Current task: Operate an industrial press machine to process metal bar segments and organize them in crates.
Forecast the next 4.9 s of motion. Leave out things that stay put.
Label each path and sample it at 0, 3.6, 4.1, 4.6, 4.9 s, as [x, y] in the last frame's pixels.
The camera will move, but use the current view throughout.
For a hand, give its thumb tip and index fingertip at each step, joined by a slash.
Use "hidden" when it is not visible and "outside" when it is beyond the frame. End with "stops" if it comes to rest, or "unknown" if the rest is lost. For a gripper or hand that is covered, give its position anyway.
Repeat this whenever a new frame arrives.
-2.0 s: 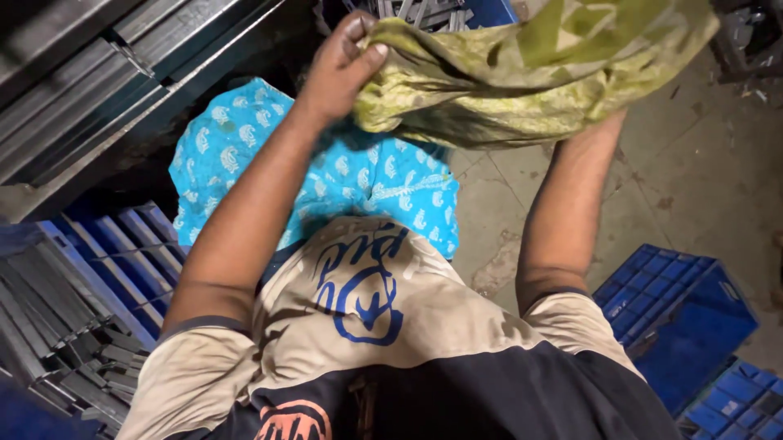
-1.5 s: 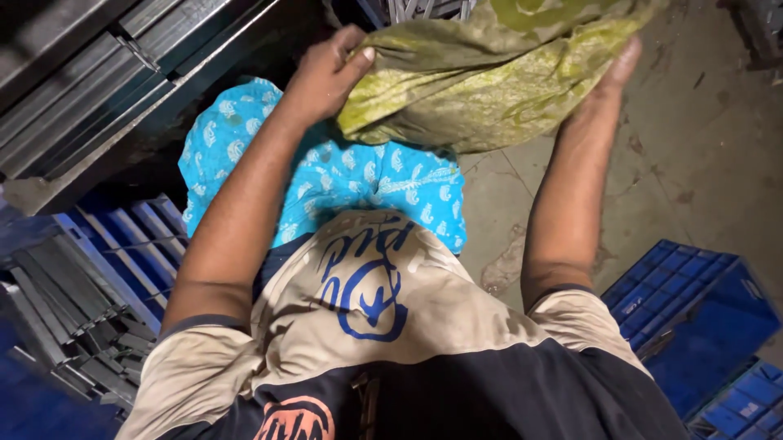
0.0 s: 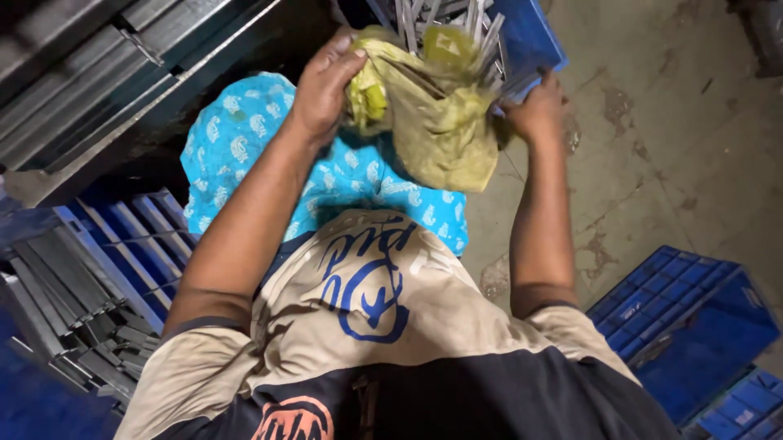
olive green patterned cloth: [428, 108] hidden hidden hidden outside
right hand: [503, 95]/[536, 67] [437, 122]/[457, 99] [433, 121]/[456, 97] [435, 121]/[455, 102] [438, 114]/[457, 93]

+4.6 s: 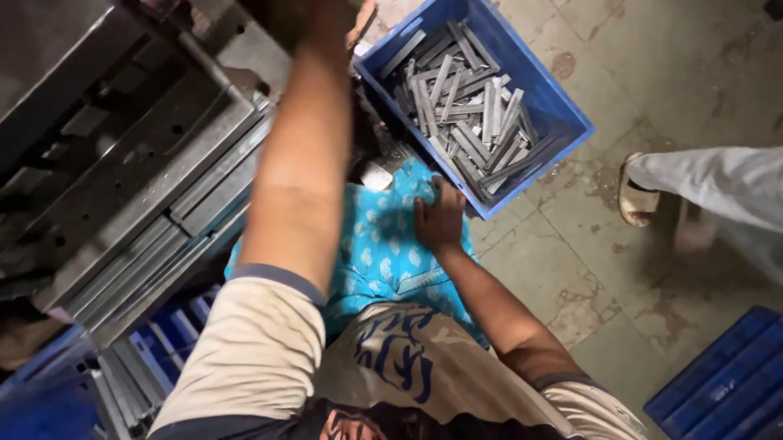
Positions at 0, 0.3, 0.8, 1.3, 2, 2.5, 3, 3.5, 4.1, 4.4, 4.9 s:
olive green patterned cloth: hidden [409, 32] [358, 153] [290, 205] [355, 171] [291, 182] [188, 200] outside stops
square steel tube segment: hidden hidden [141, 255] [141, 255] [141, 255] [154, 274] [167, 267] [184, 252] [155, 235] [152, 223] [135, 231]
square steel tube segment: hidden hidden [258, 149] [258, 149] [258, 149] [264, 166] [266, 171] [258, 175] [307, 232] [288, 287] [238, 264]
left hand: outside [397, 4]/[394, 16] [389, 90]/[391, 86] [388, 169]/[379, 158] [199, 347]/[196, 325] [129, 331]/[93, 321] [143, 326]/[107, 317] [156, 296]/[169, 280] [108, 259]/[135, 228] [98, 238]/[129, 210] [92, 240]/[128, 223]
right hand: [416, 200]/[432, 181] [416, 194]/[432, 173] [457, 172]/[462, 163] [321, 100]/[333, 108] [409, 158]/[426, 161] [279, 192]/[255, 162] [277, 196]/[250, 179] [239, 236]/[257, 247] [282, 293]/[302, 298] [247, 358]/[247, 334] [219, 313]/[239, 300]

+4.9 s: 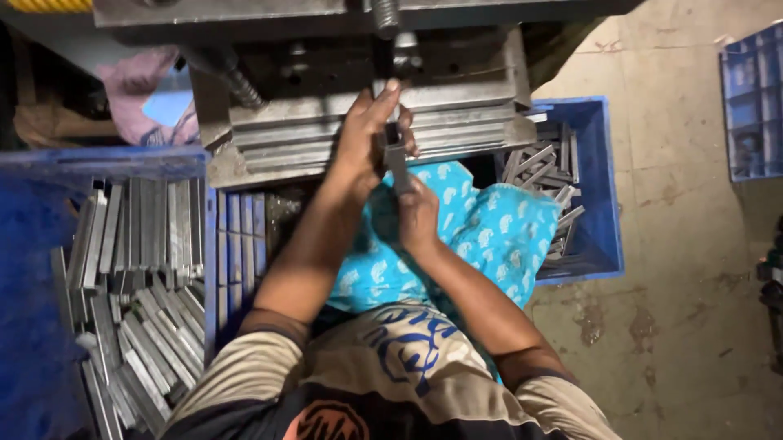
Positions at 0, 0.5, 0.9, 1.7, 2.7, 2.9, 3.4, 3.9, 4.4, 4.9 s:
square steel tube segment: [387, 95] [383, 86] [385, 77] [383, 93] [403, 211] [392, 210] [378, 102] [395, 99] [417, 151] [458, 228]
square steel tube segment: [399, 174] [423, 168] [460, 215] [395, 195] [387, 99] [384, 92] [433, 164] [403, 220] [365, 126] [393, 87]
left hand: [394, 81]/[403, 87] [379, 57]/[395, 69] [373, 113]/[378, 107] [374, 219]/[375, 207] [380, 74]/[403, 87] [373, 225]/[377, 214] [383, 68]/[396, 84] [386, 167]/[401, 161] [378, 102]/[391, 102] [393, 50]/[399, 72]
right hand: [399, 202]/[398, 202] [441, 204]/[420, 223] [453, 267]/[442, 245] [443, 149]/[405, 180] [441, 254]/[413, 237] [442, 168]/[402, 203] [431, 209]/[425, 236] [459, 225]/[426, 239] [410, 197]/[407, 220] [467, 261]/[448, 268]

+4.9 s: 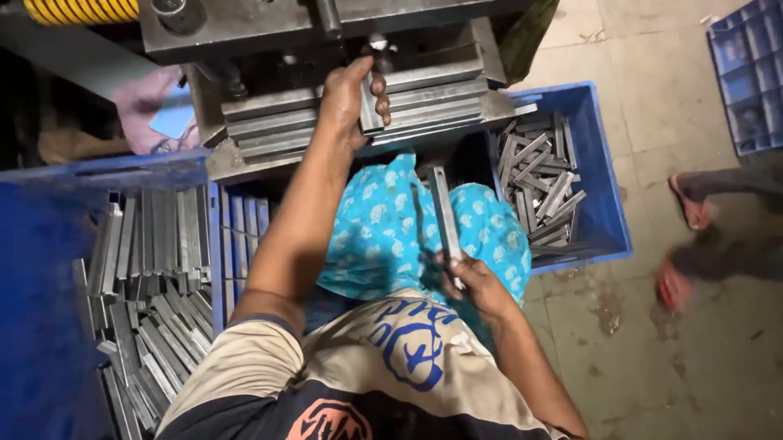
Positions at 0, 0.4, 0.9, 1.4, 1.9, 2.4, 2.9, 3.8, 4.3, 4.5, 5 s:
square steel tube segment: [445, 226] [481, 190] [523, 263] [560, 306] hidden hidden hidden hidden hidden hidden hidden
square steel tube segment: [368, 93] [399, 113] [518, 259] [558, 301] hidden hidden hidden hidden hidden hidden hidden
left hand: [366, 59]/[374, 78] [412, 114]/[414, 118] [447, 228]/[452, 206] [430, 195]/[424, 191] [427, 192]/[420, 193] [424, 190]/[417, 193] [411, 191]/[406, 195] [424, 201]/[416, 207] [398, 188]/[400, 187] [325, 157]/[324, 151] [271, 119]/[239, 92]
right hand: [457, 258]/[440, 267] [457, 244]/[461, 215] [521, 293]/[509, 289] [567, 295]/[558, 295] [595, 133]/[583, 134] [516, 195]/[529, 189] [508, 207]/[519, 204] [518, 210]/[525, 216] [515, 210]/[524, 218] [512, 208]/[520, 215] [513, 205]/[521, 212]

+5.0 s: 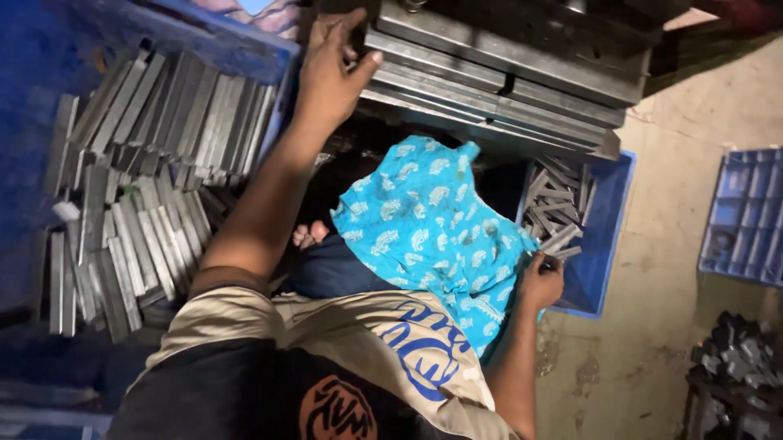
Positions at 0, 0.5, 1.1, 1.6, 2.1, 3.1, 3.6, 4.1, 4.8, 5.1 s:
square steel tube segment: [426, 105] [426, 105] [405, 107] [384, 173] [400, 170] [367, 168] [365, 178] [369, 175] [423, 167] [449, 165]
square steel tube segment: [546, 137] [546, 137] [546, 137] [440, 150] [416, 172] [422, 172] [413, 179] [434, 165] [554, 237] [559, 250]
left hand: [377, 59]/[359, 11] [381, 61]/[357, 16] [355, 103]/[338, 74] [377, 200]/[367, 176] [411, 198]/[420, 196] [374, 182]/[376, 182] [376, 183]/[380, 186] [381, 194]/[379, 188] [425, 202]/[433, 189] [448, 203]/[458, 186]
right hand: [540, 250]/[542, 259] [536, 247]/[540, 256] [541, 243]/[537, 248] [403, 148]/[377, 159] [413, 226]/[407, 224] [421, 194]/[411, 207] [410, 194]/[402, 210] [414, 208]/[417, 212] [502, 255]/[500, 262] [506, 261]/[503, 270]

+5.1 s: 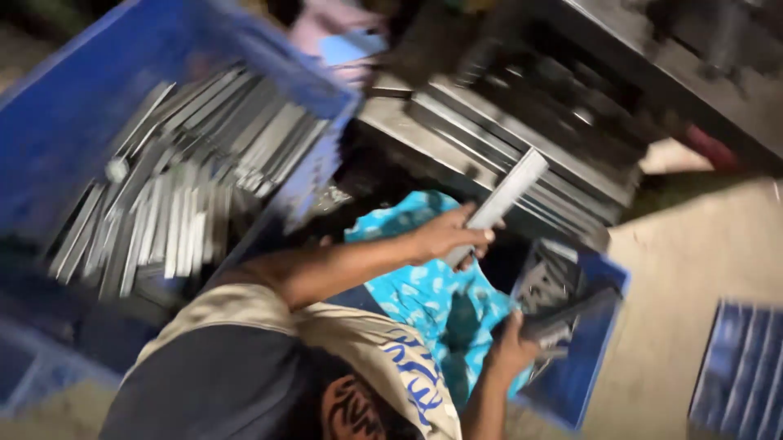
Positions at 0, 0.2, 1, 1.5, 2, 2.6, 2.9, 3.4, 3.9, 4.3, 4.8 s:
square steel tube segment: [497, 208] [532, 170] [566, 149] [579, 138] [558, 166] [563, 169] [559, 178] [492, 299] [536, 210] [556, 176] [574, 170]
square steel tube segment: [570, 313] [536, 279] [501, 212] [508, 294] [493, 293] [482, 253] [515, 172] [523, 179] [548, 162] [494, 275] [496, 246]
left hand: [490, 238]/[499, 227] [526, 204]/[533, 195] [590, 151]/[578, 157] [570, 147]/[574, 161] [537, 196]/[540, 187] [474, 273]/[482, 255] [541, 196]/[543, 199] [583, 158]/[569, 174] [524, 243]/[529, 239] [581, 159]/[569, 170] [487, 269]/[491, 259]
right hand: [517, 312]/[512, 320] [511, 298]/[491, 308] [513, 250]/[485, 243] [493, 329]/[484, 318] [505, 355]/[480, 317] [580, 239]/[512, 245] [538, 191]/[520, 197] [490, 343]/[472, 326] [580, 177]/[549, 186] [497, 308]/[471, 318] [591, 249]/[538, 254]

